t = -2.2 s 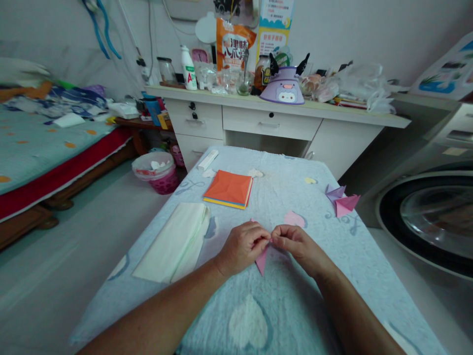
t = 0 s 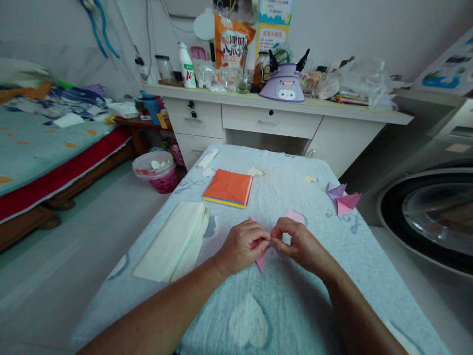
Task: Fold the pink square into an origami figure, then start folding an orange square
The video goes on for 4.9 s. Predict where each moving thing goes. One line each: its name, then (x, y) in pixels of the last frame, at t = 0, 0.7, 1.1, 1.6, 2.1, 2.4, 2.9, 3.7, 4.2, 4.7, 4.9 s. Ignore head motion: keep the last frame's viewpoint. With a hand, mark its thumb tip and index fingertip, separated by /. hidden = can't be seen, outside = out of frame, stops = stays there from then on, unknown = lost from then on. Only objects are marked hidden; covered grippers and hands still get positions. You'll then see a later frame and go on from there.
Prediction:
right hand: (274, 240)/(274, 245) (270, 239)/(271, 241) (272, 238)/(271, 241) (271, 238)/(271, 243) (271, 238)/(272, 243) (272, 239)/(273, 243) (275, 238)/(271, 239) stops

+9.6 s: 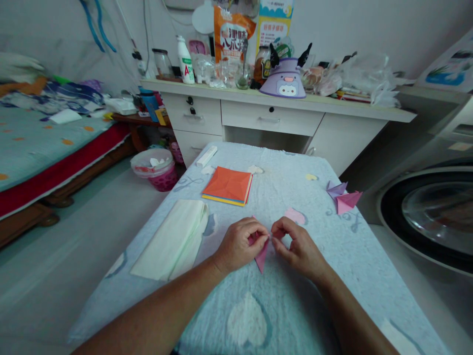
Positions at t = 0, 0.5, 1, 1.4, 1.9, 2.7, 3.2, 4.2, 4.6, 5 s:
right hand: (274, 239)/(272, 238) (272, 237)/(272, 240) (272, 238)/(273, 242) (273, 238)/(272, 241) (273, 238)/(272, 243) (270, 237)/(270, 242) (274, 233)/(272, 237) (277, 227)/(271, 225) (272, 234)/(263, 226) (271, 244)/(267, 247)

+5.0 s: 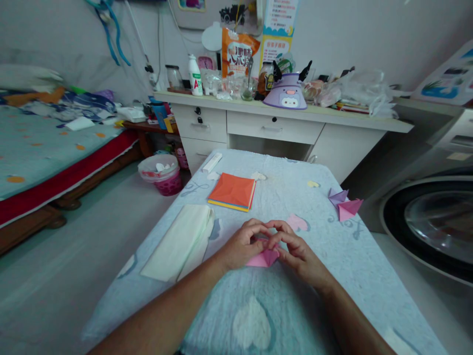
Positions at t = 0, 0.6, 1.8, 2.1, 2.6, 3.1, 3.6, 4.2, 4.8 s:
pink origami paper figure: (265, 255) (279, 230) (305, 222) (355, 214) (353, 216) (353, 216) (357, 216) stops
left hand: (269, 242)/(273, 240) (274, 249)/(258, 211) (263, 238)/(265, 224) (263, 239)/(265, 227) (264, 241)/(267, 233) (265, 243)/(269, 240) (259, 243)/(267, 242) (255, 240)/(262, 236) (256, 269)/(263, 254)
right hand: (275, 249)/(271, 252) (287, 230)/(285, 230) (312, 222)/(310, 225) (364, 216)/(360, 218) (363, 225)/(361, 224) (361, 227)/(356, 227) (381, 226)/(385, 217) (278, 231)/(274, 226) (277, 231)/(274, 226)

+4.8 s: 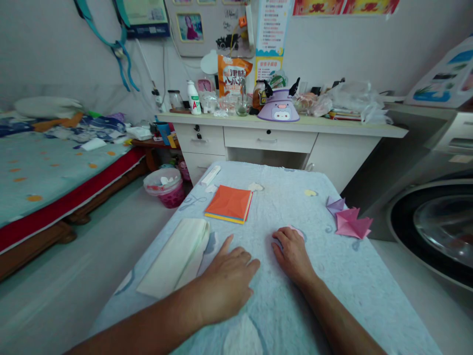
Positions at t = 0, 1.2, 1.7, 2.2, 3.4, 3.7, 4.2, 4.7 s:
orange paper square: (229, 202) (233, 203) (238, 193) (258, 232) (266, 250) (266, 247) (266, 252) (264, 254)
left hand: (251, 285)/(258, 269) (235, 219)/(235, 213) (232, 200)/(235, 200) (242, 218)/(242, 210) (267, 287)/(272, 259) (261, 265)/(269, 266) (255, 268)/(261, 272) (247, 276)/(253, 270)
right hand: (274, 243)/(271, 238) (276, 244)/(273, 239) (276, 243)/(272, 239) (282, 242)/(282, 219) (294, 257)/(275, 238) (294, 259)/(275, 240) (297, 260)/(277, 247) (282, 265)/(269, 261)

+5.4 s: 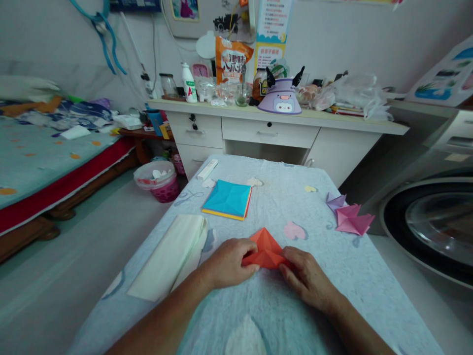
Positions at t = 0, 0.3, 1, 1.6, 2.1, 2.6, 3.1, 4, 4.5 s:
orange paper square: (265, 250) (264, 249) (265, 263) (266, 260) (265, 250) (267, 245) (267, 241) (263, 248) (262, 248)
left hand: (254, 267)/(252, 265) (251, 266)/(249, 262) (246, 271)/(254, 268) (240, 269)/(245, 271) (253, 263)/(251, 262) (248, 250)/(253, 240) (247, 247)/(250, 235) (244, 253)/(255, 245) (242, 253)/(255, 246)
right hand: (281, 265)/(283, 274) (282, 262)/(286, 272) (275, 288)/(260, 265) (282, 281)/(274, 278) (284, 268)/(278, 269) (286, 252)/(289, 259) (287, 250)/(289, 256) (282, 250)/(287, 258) (280, 251)/(287, 257)

